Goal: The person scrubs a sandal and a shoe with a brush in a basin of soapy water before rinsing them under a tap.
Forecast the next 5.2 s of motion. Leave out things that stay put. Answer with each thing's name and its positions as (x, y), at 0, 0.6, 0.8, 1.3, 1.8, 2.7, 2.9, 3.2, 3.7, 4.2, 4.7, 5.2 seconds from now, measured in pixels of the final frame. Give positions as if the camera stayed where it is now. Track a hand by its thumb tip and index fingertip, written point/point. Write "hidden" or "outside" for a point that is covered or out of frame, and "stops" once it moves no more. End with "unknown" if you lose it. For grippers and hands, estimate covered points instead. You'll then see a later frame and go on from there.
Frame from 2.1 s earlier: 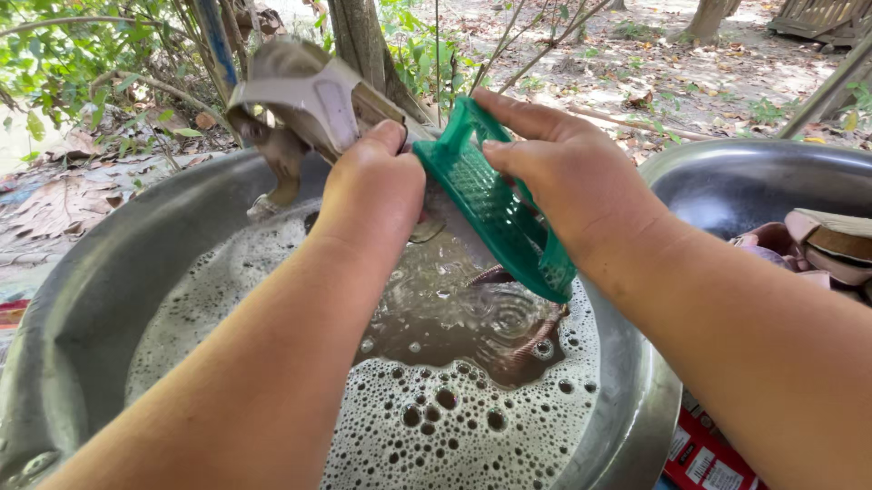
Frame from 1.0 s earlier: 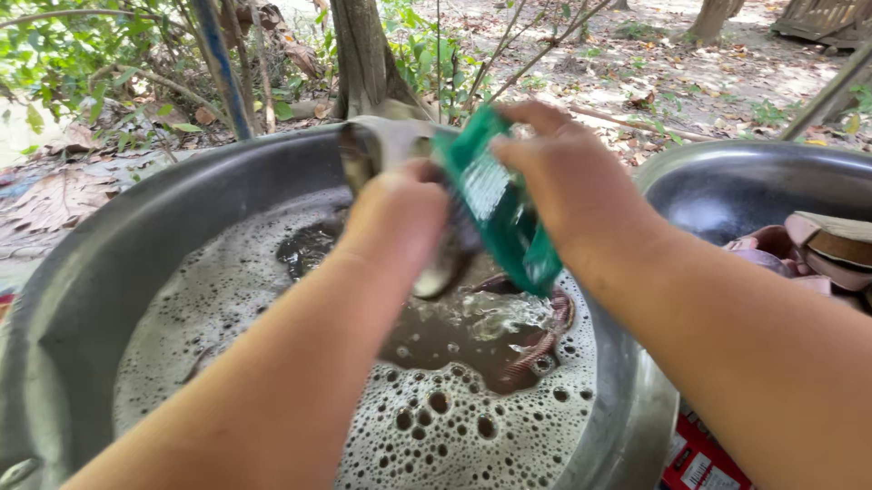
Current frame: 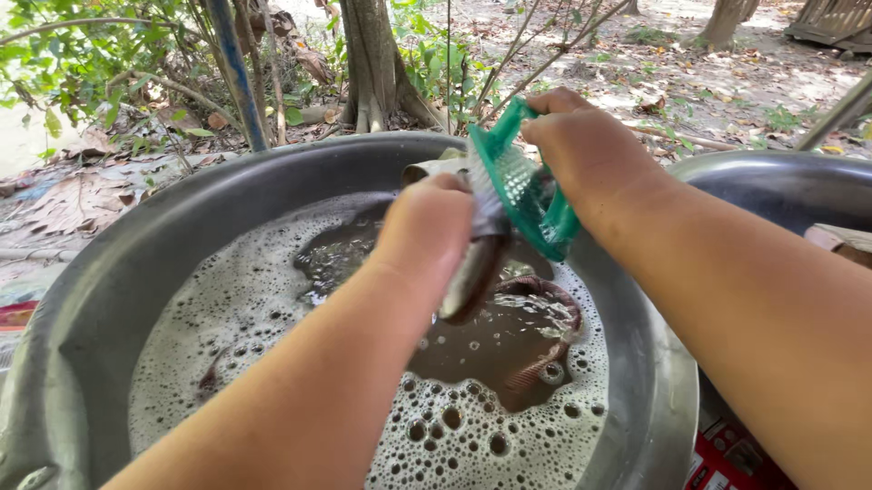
white strap sandal: (474, 245) (424, 260) (472, 246) (433, 218) (508, 177) (473, 238) (429, 284) (412, 273) (369, 246) (421, 271) (479, 304) (389, 159)
green scrub brush: (520, 181) (491, 219) (507, 191) (512, 165) (516, 278) (497, 304) (484, 337) (491, 329) (469, 300) (435, 180) (474, 149) (474, 244)
left hand: (458, 211)/(468, 200) (404, 183)/(410, 176) (427, 164)/(433, 156) (395, 132)/(410, 140) (474, 147)/(481, 172) (488, 146)/(483, 166) (479, 161)/(483, 181) (377, 166)/(390, 170) (293, 147)/(335, 149) (381, 153)/(421, 158) (416, 134)/(464, 132) (351, 86)/(378, 87)
right hand: (516, 134)/(503, 117) (490, 165)/(462, 160) (506, 139)/(484, 130) (535, 121)/(526, 103) (596, 116)/(466, 132) (468, 207)/(438, 222) (437, 236)/(411, 254) (432, 252)/(424, 290) (470, 284)/(454, 274) (458, 150)/(450, 87) (489, 125)/(487, 51) (488, 190)/(462, 166)

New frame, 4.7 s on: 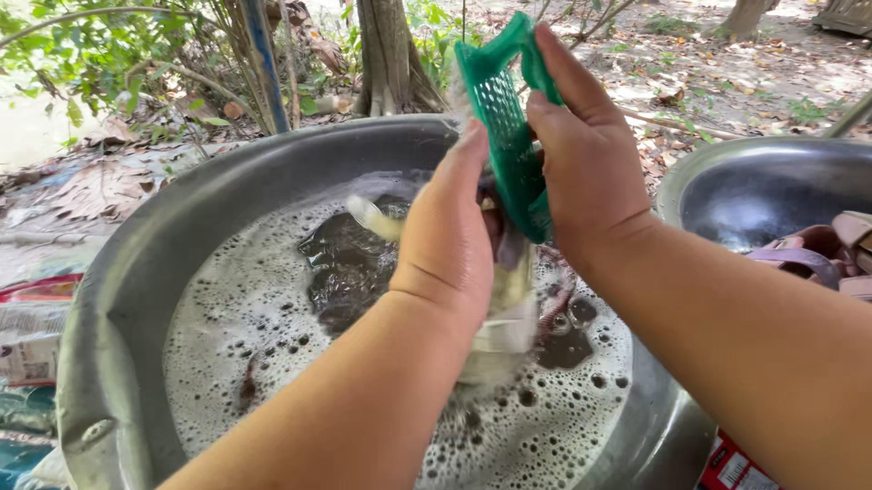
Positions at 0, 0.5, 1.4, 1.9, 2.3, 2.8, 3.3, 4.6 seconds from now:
white strap sandal: (507, 279) (424, 137) (490, 148) (552, 158) (530, 156) (515, 187) (459, 206) (502, 231)
green scrub brush: (507, 129) (499, 226) (546, 306) (558, 260) (539, 265) (545, 282) (545, 193) (535, 158)
left hand: (454, 112)/(500, 112) (394, 64)/(417, 67) (576, 216)/(543, 248) (528, 183)/(517, 197) (448, 96)/(482, 100) (556, 158)/(545, 214) (445, 185)/(448, 197) (495, 165)/(496, 139)
right hand: (524, 105)/(526, 33) (516, 172)/(491, 149) (512, 177)/(479, 198) (572, 144)/(539, 158) (533, 154)/(506, 162) (532, 176)/(506, 190) (545, 174)/(528, 141) (534, 134)/(525, 91)

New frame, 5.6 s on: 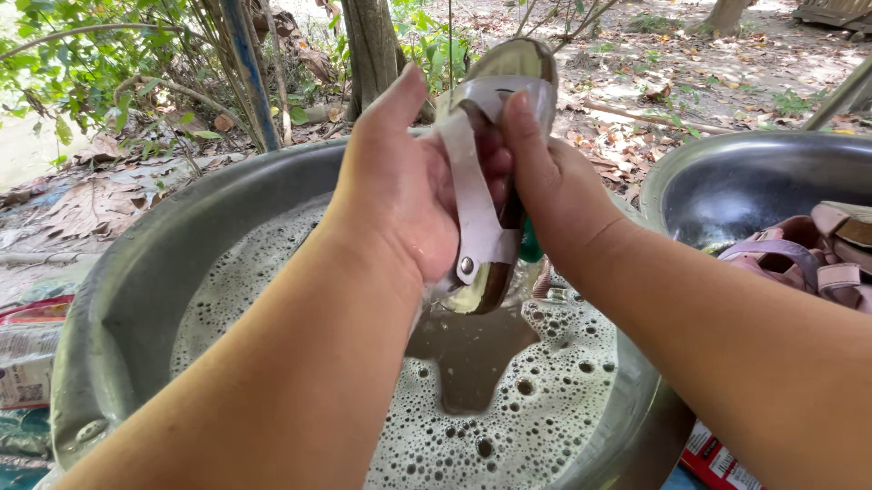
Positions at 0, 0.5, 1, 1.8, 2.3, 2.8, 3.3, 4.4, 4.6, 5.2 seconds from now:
white strap sandal: (490, 177) (442, 157) (405, 139) (464, 236) (492, 232) (506, 182) (505, 166) (470, 173) (436, 98) (441, 112)
green scrub brush: (529, 242) (548, 122) (482, 143) (547, 286) hidden hidden hidden (533, 87) (518, 130) (525, 168)
left hand: (412, 72)/(507, 114) (363, 75)/(446, 76) (366, 77)/(406, 74) (408, 19)/(442, 70) (423, 72)/(438, 84) (429, 99)/(411, 69) (440, 75)/(505, 83) (377, 80)/(460, 103) (336, 10)/(439, 54) (334, 23)/(416, 69)
right hand: (518, 103)/(487, 170) (585, 127)/(556, 89) (504, 147)/(508, 61) (519, 157)/(470, 241) (475, 169)/(434, 184) (551, 146)/(515, 156) (533, 141)/(501, 133) (545, 97)/(561, 6) (532, 133)/(521, 73) (518, 146)/(502, 105)

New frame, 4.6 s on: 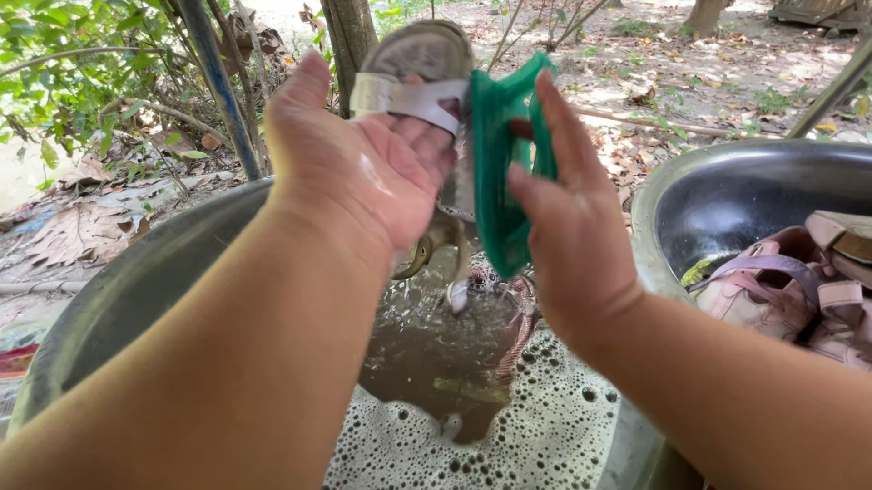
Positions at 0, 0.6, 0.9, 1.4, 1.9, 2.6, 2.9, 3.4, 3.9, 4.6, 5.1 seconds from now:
white strap sandal: (422, 129) (429, 142) (450, 163) (422, 162) (382, 139) (490, 176) (495, 195) (407, 176) (422, 212) (410, 181) (415, 195)
green scrub brush: (510, 163) (519, 196) (503, 234) (487, 142) (508, 224) (532, 239) (520, 219) (499, 182) (473, 185) (483, 211) (496, 222)
left hand: (314, 47)/(424, 85) (313, 59)/(401, 100) (411, 55)/(430, 62) (399, 155)/(413, 156) (322, 94)/(326, 93) (421, 157)/(416, 172) (455, 173)/(487, 197) (381, 154)/(414, 159) (409, 171)/(454, 166) (411, 126)/(471, 139) (412, 166)/(434, 169)
right hand: (525, 164)/(509, 106) (511, 174)/(492, 132) (483, 190)/(462, 155) (505, 163)/(496, 79) (517, 179)/(490, 185) (542, 153)/(485, 155) (539, 140)/(470, 168) (541, 181)/(493, 119) (488, 178)/(451, 130) (505, 193)/(459, 163) (506, 202)/(464, 179)

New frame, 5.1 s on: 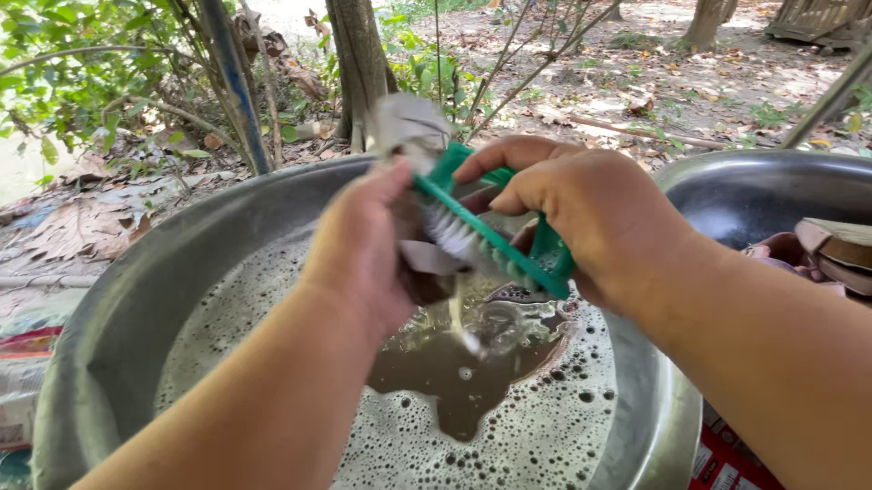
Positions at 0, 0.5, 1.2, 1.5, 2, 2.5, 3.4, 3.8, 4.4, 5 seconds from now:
white strap sandal: (416, 197) (396, 191) (418, 169) (393, 166) (396, 170) (410, 218) (377, 230) (409, 195) (411, 184) (523, 139)
green scrub brush: (493, 225) (492, 229) (531, 174) (508, 238) (548, 173) (549, 135) (553, 188) (464, 224) (479, 227) (515, 322)
left hand: (414, 169)/(434, 173) (378, 155)/(417, 159) (393, 173)/(432, 163) (379, 160)/(417, 155) (361, 168)/(416, 158) (372, 189)/(452, 205) (324, 183)/(440, 193) (391, 153)/(430, 158) (398, 151)/(430, 155) (449, 138)/(475, 125)
right hand: (503, 205)/(463, 183) (519, 224)/(472, 209) (548, 190)/(509, 165) (545, 246)/(483, 217) (594, 172)/(533, 120) (568, 179)/(538, 109) (580, 234)/(530, 173) (479, 228)/(452, 174) (511, 219)/(472, 187) (602, 97)/(479, 145)

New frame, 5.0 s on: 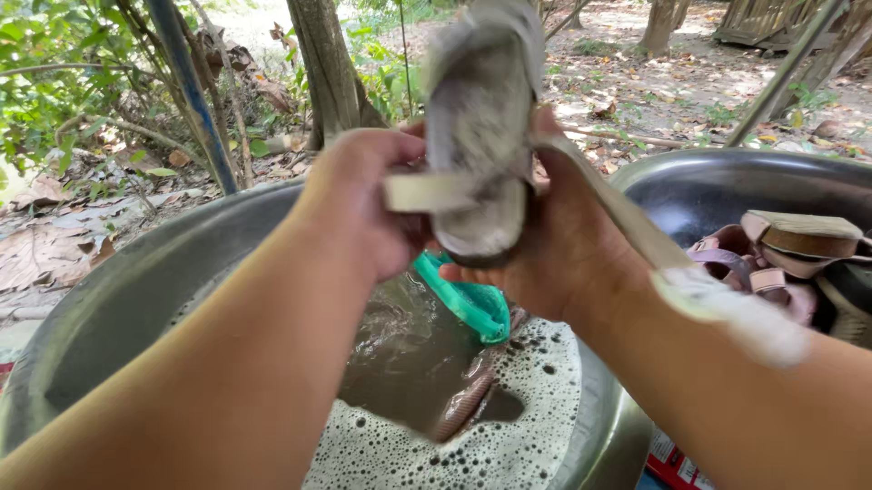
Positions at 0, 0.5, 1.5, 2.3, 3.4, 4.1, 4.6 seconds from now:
white strap sandal: (480, 143) (731, 148) (660, 245) stops
green scrub brush: (466, 299) (466, 299) (466, 299) (466, 299) (466, 299) (466, 299) (404, 283)
maroon striped slip-on shoe: (470, 388) (470, 388) (447, 375) (322, 276) (374, 223) (351, 216) (325, 234)
left hand: (411, 144)/(436, 130) (559, 137)/(558, 143) (395, 342)/(384, 334) (277, 220)/(275, 215) (328, 186)/(370, 207) (300, 137)/(343, 136) (219, 152)/(280, 180)
right hand: (549, 100)/(441, 150) (737, 117)/(733, 100) (443, 336)/(418, 267) (392, 262)/(388, 231) (400, 179)/(376, 214) (380, 218)/(359, 205) (415, 288)/(425, 244)

